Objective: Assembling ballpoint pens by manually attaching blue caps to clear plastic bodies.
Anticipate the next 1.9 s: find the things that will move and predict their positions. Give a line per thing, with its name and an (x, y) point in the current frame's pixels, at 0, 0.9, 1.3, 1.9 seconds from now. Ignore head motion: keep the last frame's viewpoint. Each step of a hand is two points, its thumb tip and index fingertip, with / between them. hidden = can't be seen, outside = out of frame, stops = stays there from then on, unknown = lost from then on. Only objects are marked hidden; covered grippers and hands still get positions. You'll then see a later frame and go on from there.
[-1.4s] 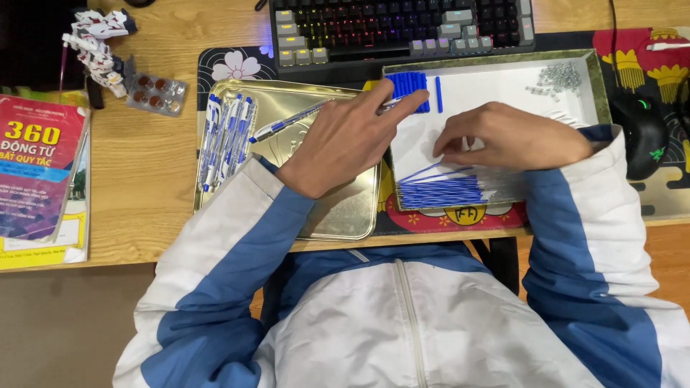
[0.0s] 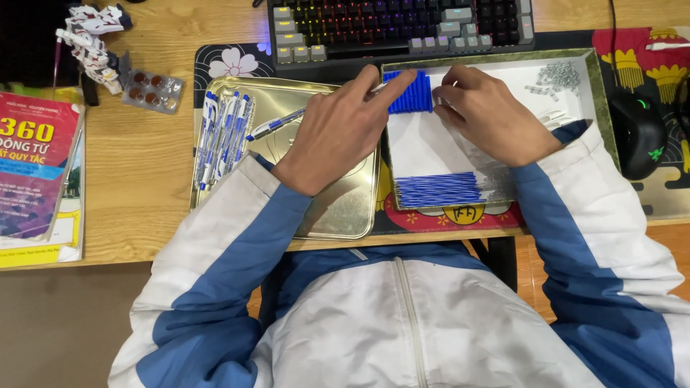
small white pen part: hidden (451, 101) (419, 111) (416, 115)
left hand: (371, 104)/(408, 70) (374, 112)/(411, 73) (385, 116)/(410, 99) (393, 106)/(402, 107)
right hand: (439, 106)/(442, 101) (436, 110)/(441, 92) (419, 129)/(408, 103) (423, 127)/(417, 123)

